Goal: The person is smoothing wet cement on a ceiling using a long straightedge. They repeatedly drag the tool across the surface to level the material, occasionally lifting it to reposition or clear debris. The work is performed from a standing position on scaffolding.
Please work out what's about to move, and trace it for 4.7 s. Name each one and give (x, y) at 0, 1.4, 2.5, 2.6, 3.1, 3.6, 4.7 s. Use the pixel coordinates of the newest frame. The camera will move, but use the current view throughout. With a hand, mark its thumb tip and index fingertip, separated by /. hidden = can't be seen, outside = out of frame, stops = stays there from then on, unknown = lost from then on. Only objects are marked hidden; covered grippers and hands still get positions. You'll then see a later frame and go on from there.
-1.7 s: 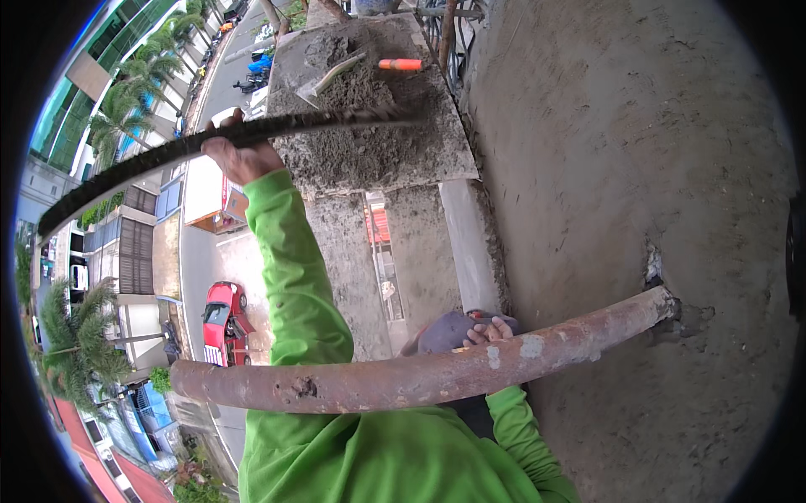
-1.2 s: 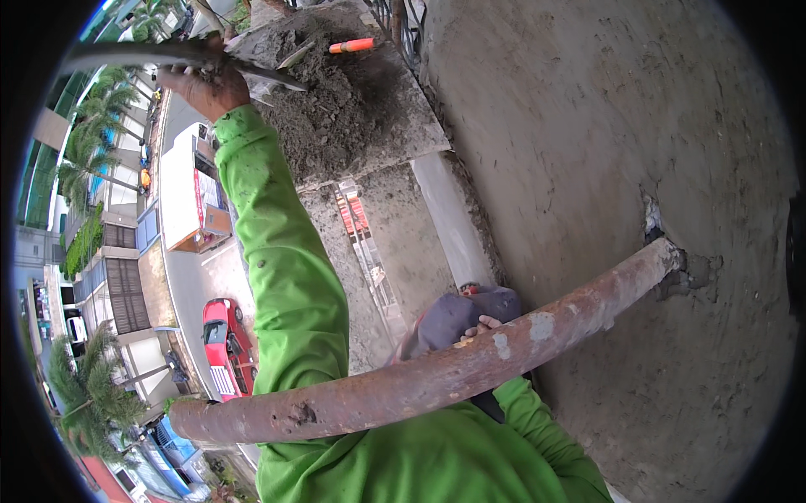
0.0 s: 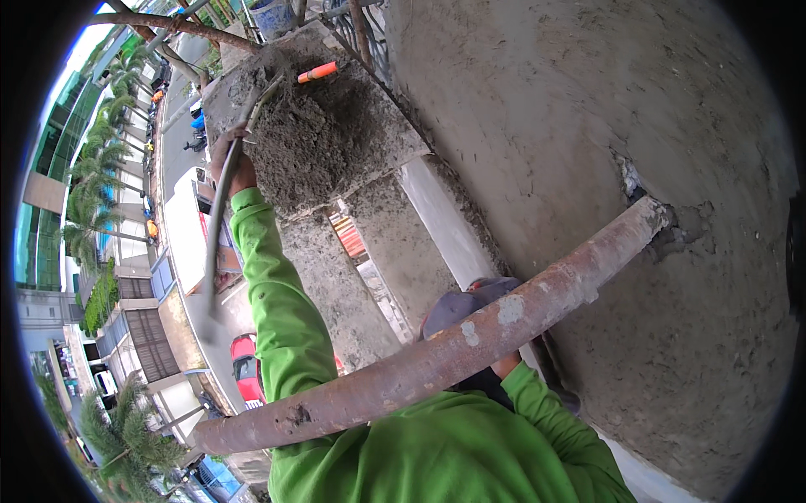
long metal straightedge: (229, 170) (515, 403) (543, 409) (550, 414) (577, 454) outside (628, 481)
left hand: (226, 140)/(235, 136) (470, 352)/(472, 336) (512, 320)/(515, 329) (521, 328)/(523, 336) (564, 383)/(564, 388) (543, 363)/(543, 364) (542, 357)/(539, 358)
right hand: (494, 324)/(488, 315) (508, 398)/(510, 378) (554, 423)/(554, 411) (560, 424)/(559, 413) (574, 444)/(572, 441) (615, 494)/(615, 492) (617, 462)/(617, 464)

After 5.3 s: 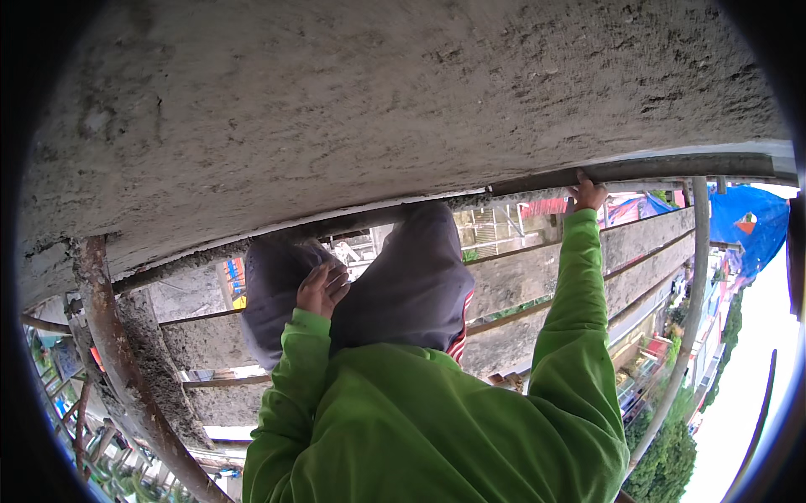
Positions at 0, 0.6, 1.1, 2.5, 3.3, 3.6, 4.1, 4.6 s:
long metal straightedge: (620, 170) (617, 167) (614, 168) (593, 163) (397, 265) (325, 243) (293, 226) (319, 222)
left hand: (325, 267)/(332, 264) (325, 267)/(333, 265) (326, 265)/(333, 264) (340, 258)/(348, 255) (351, 277)/(353, 268) (221, 279)/(228, 274) (205, 248)/(199, 245) (231, 240)/(227, 238)
right hand: (579, 172)/(582, 173) (568, 172)/(572, 169) (561, 173)/(564, 169) (524, 175)/(528, 170) (405, 263)/(401, 255) (432, 216)/(418, 213) (369, 227)/(383, 218) (382, 217)/(395, 211)

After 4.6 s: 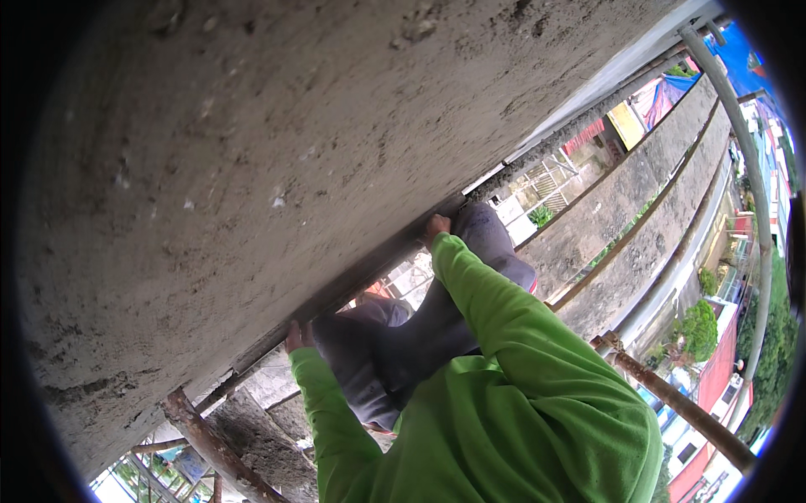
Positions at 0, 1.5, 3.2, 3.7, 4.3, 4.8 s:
long metal straightedge: (363, 272) (404, 246) (420, 229) (432, 218) (411, 234) (447, 212)
left hand: (293, 322)/(290, 320) (362, 275)/(363, 273) (358, 265)/(364, 266) (371, 255)/(374, 254) (347, 278)/(353, 276) (392, 238)/(398, 237)
right hand: (420, 238)/(429, 227) (501, 175)/(500, 173) (479, 193)/(490, 188) (492, 179)/(500, 177) (471, 197)/(480, 193) (517, 160)/(519, 166)

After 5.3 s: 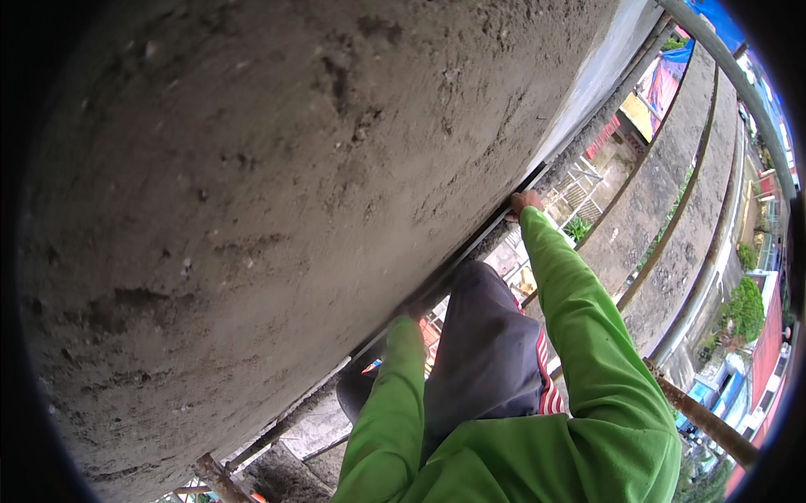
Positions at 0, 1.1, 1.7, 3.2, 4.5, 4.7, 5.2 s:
long metal straightedge: (453, 264) (458, 262) (455, 262) (474, 250) (431, 286) (451, 271) (472, 251)
left hand: (396, 303)/(403, 300) (408, 301)/(414, 298) (396, 297)/(407, 297) (426, 291)/(433, 290) (374, 341)/(376, 340) (389, 324)/(393, 322) (426, 289)/(432, 289)
right hand: (510, 196)/(515, 204) (517, 197)/(519, 206) (510, 219)/(513, 213) (533, 189)/(538, 193) (487, 235)/(491, 240) (510, 231)/(510, 229) (532, 199)/(535, 201)

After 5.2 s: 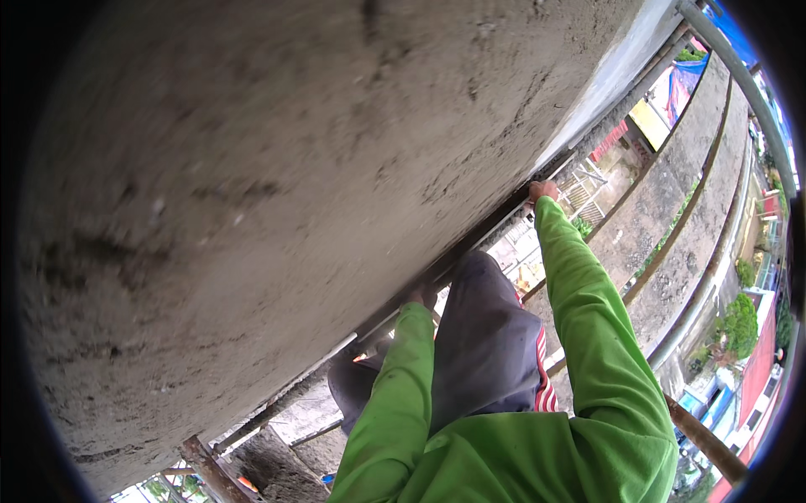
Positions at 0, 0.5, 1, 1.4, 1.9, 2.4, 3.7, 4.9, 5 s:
long metal straightedge: (466, 245) (456, 252) (439, 266) (421, 282) (439, 265) (453, 251) (360, 331) (397, 297) (389, 304)
left hand: (420, 282)/(425, 282) (403, 297)/(410, 297) (379, 318)/(385, 319) (360, 334)/(365, 334) (389, 313)/(395, 310) (417, 292)/(409, 288) (311, 371)/(314, 370) (360, 325)/(364, 329) (352, 337)/(352, 338)
right hand: (528, 195)/(530, 197) (512, 197)/(520, 205) (502, 224)/(504, 221) (487, 236)/(484, 234) (513, 199)/(507, 202) (518, 211)/(524, 197) (429, 283)/(437, 269) (481, 236)/(488, 221) (477, 239)/(485, 223)

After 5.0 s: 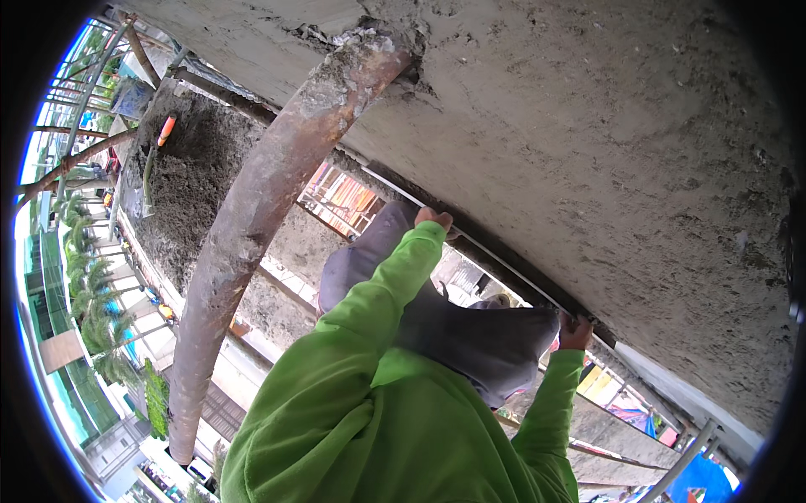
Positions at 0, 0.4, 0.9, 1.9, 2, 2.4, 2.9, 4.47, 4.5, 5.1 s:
long metal straightedge: (494, 249) (462, 217) (446, 241) (359, 238) (330, 233) (246, 234) (141, 132) (335, 276) (349, 280) (406, 273)
left hand: (446, 216)/(440, 214) (405, 171)/(399, 171) (412, 234)/(408, 222) (321, 231)/(318, 218) (286, 223)/(281, 214) (226, 222)/(226, 215) (220, 243)/(223, 234) (244, 222)/(256, 211) (252, 227)/(259, 220) (325, 229)/(335, 237)
right hand: (565, 315)/(575, 317) (556, 302)/(566, 294) (571, 333)/(568, 323) (460, 315)/(453, 285) (481, 330)/(465, 302) (397, 328)/(386, 319) (198, 158)/(186, 135) (526, 361)/(512, 355) (536, 359)/(520, 354) (564, 349)/(556, 343)

